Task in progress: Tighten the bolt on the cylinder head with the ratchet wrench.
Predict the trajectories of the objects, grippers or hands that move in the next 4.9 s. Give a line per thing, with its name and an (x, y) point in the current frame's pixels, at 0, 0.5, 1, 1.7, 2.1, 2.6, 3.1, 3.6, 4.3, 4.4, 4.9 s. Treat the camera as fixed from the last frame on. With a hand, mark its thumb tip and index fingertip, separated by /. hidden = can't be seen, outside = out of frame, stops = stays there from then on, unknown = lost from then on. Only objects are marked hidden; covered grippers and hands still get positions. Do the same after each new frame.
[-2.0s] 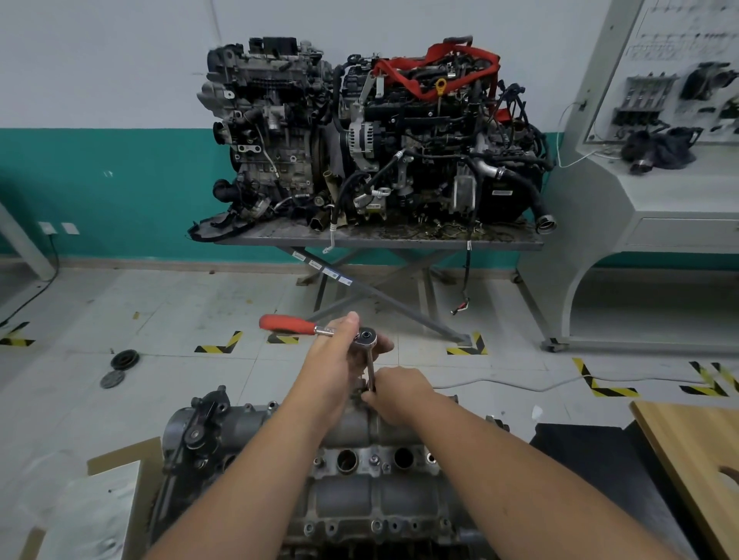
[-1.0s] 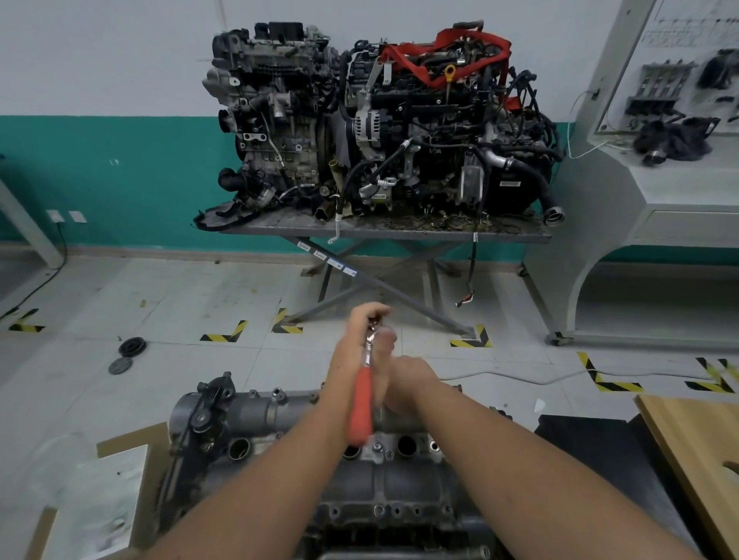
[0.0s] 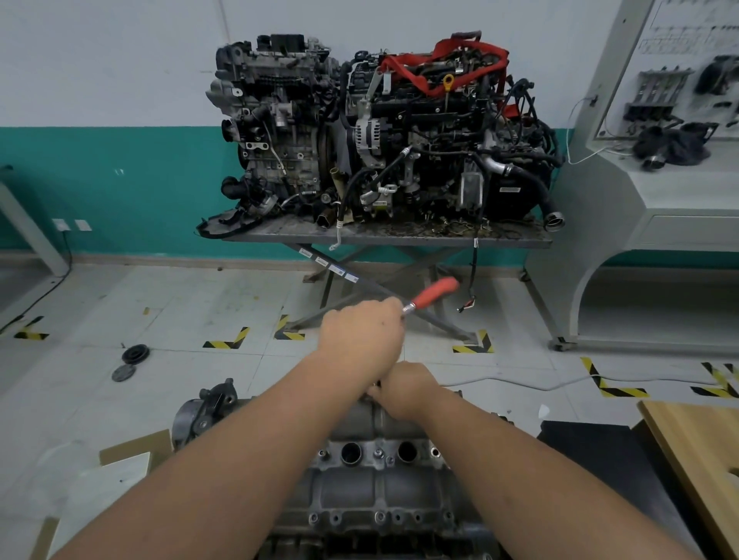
red-handled ratchet wrench with extension bar: (409, 308) (363, 354) (369, 293) (366, 296) (372, 295) (368, 293) (371, 296) (367, 290) (404, 277) (406, 276) (433, 277)
left hand: (396, 308)/(387, 319) (381, 314)/(392, 300) (381, 298)/(387, 314) (374, 309)/(385, 313) (378, 313)/(394, 310) (375, 308)/(388, 303) (375, 311)/(391, 307) (370, 298)/(389, 296) (416, 290)/(429, 286) (421, 288)/(432, 285) (446, 293)/(454, 292)
right hand: (373, 384)/(384, 385) (379, 391)/(386, 394) (370, 382)/(382, 383) (369, 382)/(381, 385) (373, 379)/(382, 386) (377, 381)/(380, 385) (372, 388)/(376, 387) (372, 384)/(381, 388) (413, 375)/(416, 371) (416, 377)/(417, 373) (422, 380)/(424, 379)

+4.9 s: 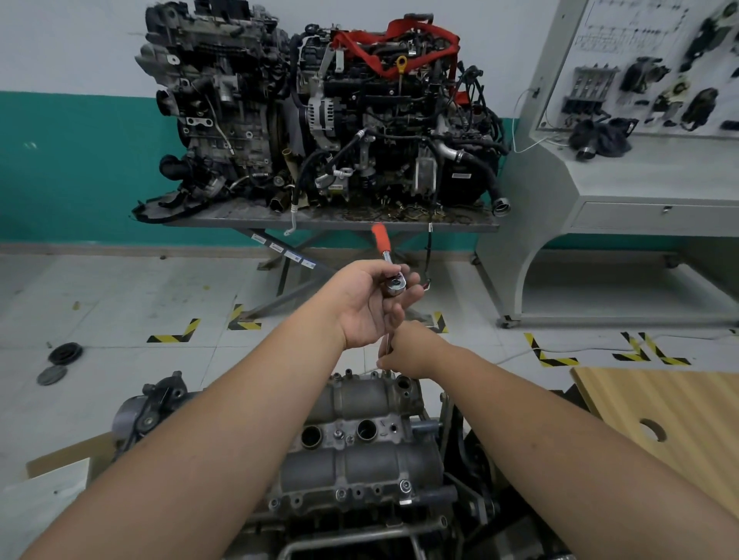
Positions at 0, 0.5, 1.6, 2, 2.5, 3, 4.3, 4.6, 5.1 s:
red-handled ratchet wrench with extension bar: (388, 259) (408, 259) (338, 298) (394, 269) (443, 306) (377, 305) (409, 314) (364, 279) (436, 283)
left hand: (401, 273)/(409, 272) (405, 277)/(412, 289) (361, 267)/(382, 272) (411, 276)/(417, 282) (428, 297)/(420, 298) (410, 270)/(434, 275) (442, 292)/(427, 278) (394, 266)/(410, 278) (429, 284)/(419, 296)
right hand: (380, 360)/(382, 359) (379, 359)/(381, 362) (379, 361)/(390, 370) (384, 357)/(394, 365) (382, 354)/(395, 369) (381, 351)/(384, 355) (379, 357)/(376, 346) (380, 358)/(383, 366) (382, 353)/(392, 367)

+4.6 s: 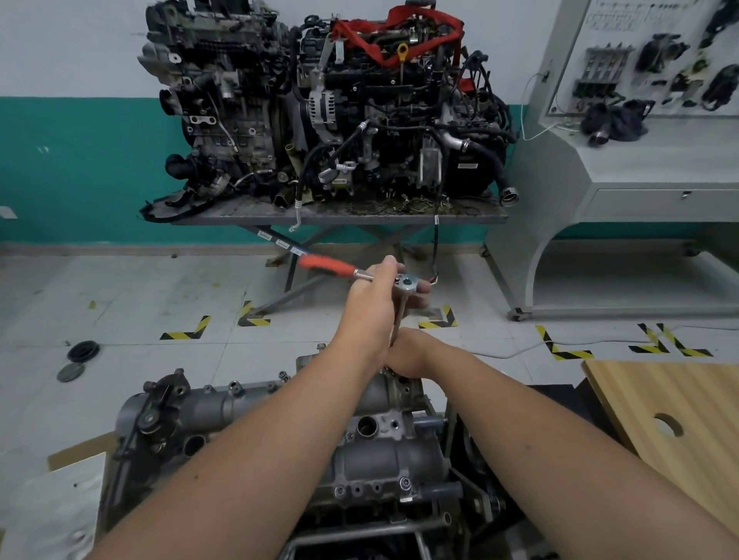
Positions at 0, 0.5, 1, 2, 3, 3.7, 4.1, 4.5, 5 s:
red-handled ratchet wrench with extension bar: (361, 274) (435, 276) (427, 310) (412, 262) (404, 319) (404, 257) (442, 285) (431, 315) (355, 292)
left hand: (390, 260)/(407, 271) (426, 278)/(417, 291) (448, 303)/(414, 284) (407, 275)/(405, 297) (435, 296)/(428, 287) (405, 270)/(414, 283) (428, 283)/(418, 289) (439, 311)/(414, 291) (379, 269)/(404, 270)
right hand: (380, 354)/(383, 361) (381, 348)/(392, 363) (402, 369)/(404, 355) (385, 355)/(394, 359) (364, 311)/(357, 317) (377, 350)/(389, 356) (376, 348)/(387, 357) unknown

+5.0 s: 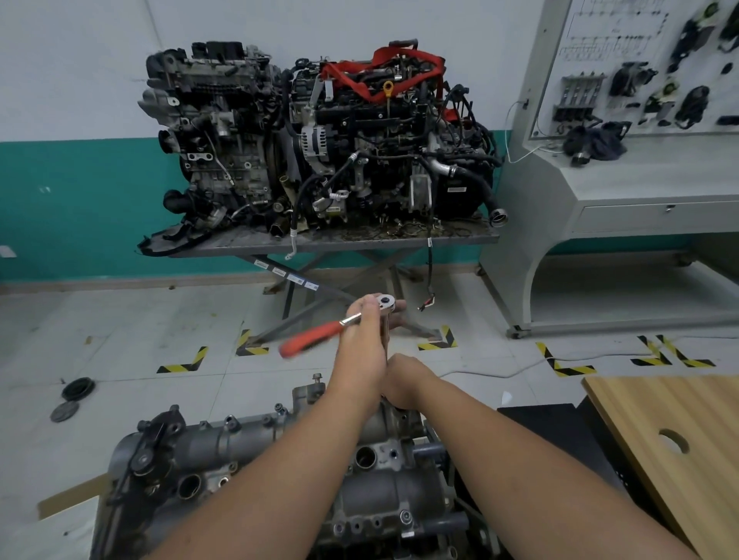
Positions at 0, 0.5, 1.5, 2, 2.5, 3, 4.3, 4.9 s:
red-handled ratchet wrench with extension bar: (348, 321) (362, 296) (428, 338) (418, 340) (354, 302) (388, 289) (350, 335) (388, 290)
left hand: (369, 298)/(394, 298) (380, 306)/(385, 311) (430, 335)/(402, 343) (426, 326)/(405, 325) (379, 295)/(400, 309) (397, 303)/(404, 315) (363, 295)/(387, 295) (400, 308)/(408, 316)
right hand: (379, 376)/(384, 387) (372, 375)/(387, 382) (375, 365)/(365, 347) (377, 353)/(390, 357) (378, 375)/(383, 381) (374, 376)/(384, 383) (374, 381)/(376, 379) (367, 374)/(382, 389)

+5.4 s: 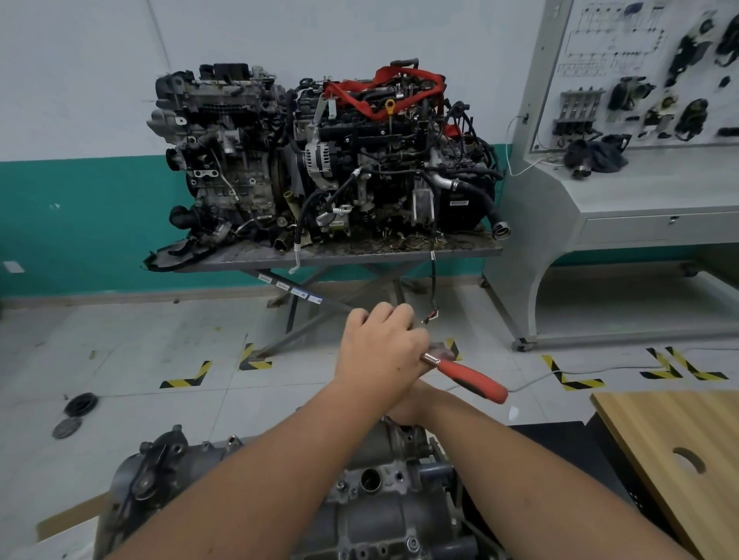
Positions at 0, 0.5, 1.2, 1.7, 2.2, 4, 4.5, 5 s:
red-handled ratchet wrench with extension bar: (432, 360) (383, 355) (398, 310) (384, 310) (371, 310) (398, 310) (415, 371) (370, 313)
left hand: (432, 352)/(403, 353) (407, 316)/(410, 312) (400, 326)/(405, 341) unknown
right hand: (378, 396)/(371, 384) (381, 395)/(377, 405) (382, 399)/(388, 405) unknown

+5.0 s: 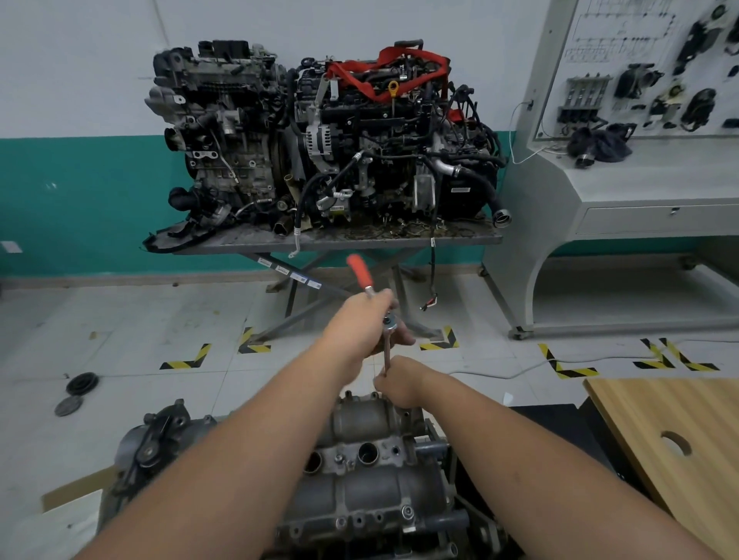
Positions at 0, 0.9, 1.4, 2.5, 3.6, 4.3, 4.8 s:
red-handled ratchet wrench with extension bar: (371, 292) (416, 338) (369, 295) (419, 346) (380, 287) (356, 299) (356, 305)
left hand: (387, 294)/(397, 306) (414, 337)/(396, 337) (379, 293)/(397, 308) (435, 333)/(404, 323) (398, 303)/(402, 313) (371, 292)/(388, 307) (373, 292)/(386, 305)
right hand: (382, 378)/(388, 386) (376, 377)/(372, 364) (382, 377)/(386, 380) (379, 364)/(376, 353) (385, 375)/(391, 380) (382, 375)/(382, 381) (378, 378)/(382, 383)

